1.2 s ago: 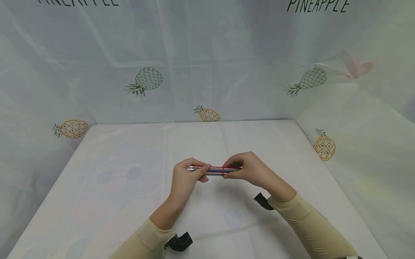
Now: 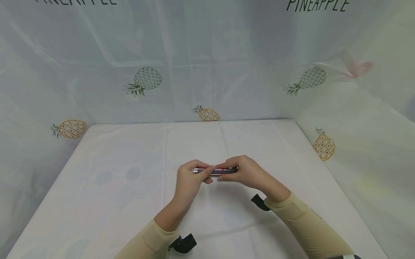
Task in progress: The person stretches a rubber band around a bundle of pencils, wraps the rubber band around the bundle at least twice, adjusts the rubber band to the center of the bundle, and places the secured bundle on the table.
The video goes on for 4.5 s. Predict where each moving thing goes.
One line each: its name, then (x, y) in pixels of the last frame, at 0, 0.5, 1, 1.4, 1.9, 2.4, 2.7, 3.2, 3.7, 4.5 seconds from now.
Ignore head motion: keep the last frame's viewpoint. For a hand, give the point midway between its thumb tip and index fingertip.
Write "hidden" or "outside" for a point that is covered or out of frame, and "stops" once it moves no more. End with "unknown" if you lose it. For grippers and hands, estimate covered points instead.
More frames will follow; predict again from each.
bundle of striped pencils: (219, 171) (214, 167) (214, 160) (209, 159) (210, 159) (210, 157) (206, 154) (200, 151) (202, 156) hidden
red rubber band: (222, 171) (216, 167) (212, 161) (207, 159) (209, 159) (209, 157) (204, 154) (196, 151) (199, 156) hidden
left hand: (215, 169) (208, 166) (198, 159) (189, 153) (190, 154) (193, 155) (188, 154) (182, 152) (186, 159) unknown
right hand: (217, 177) (225, 172) (229, 162) (226, 162) (226, 162) (226, 159) (224, 156) (222, 153) (223, 157) unknown

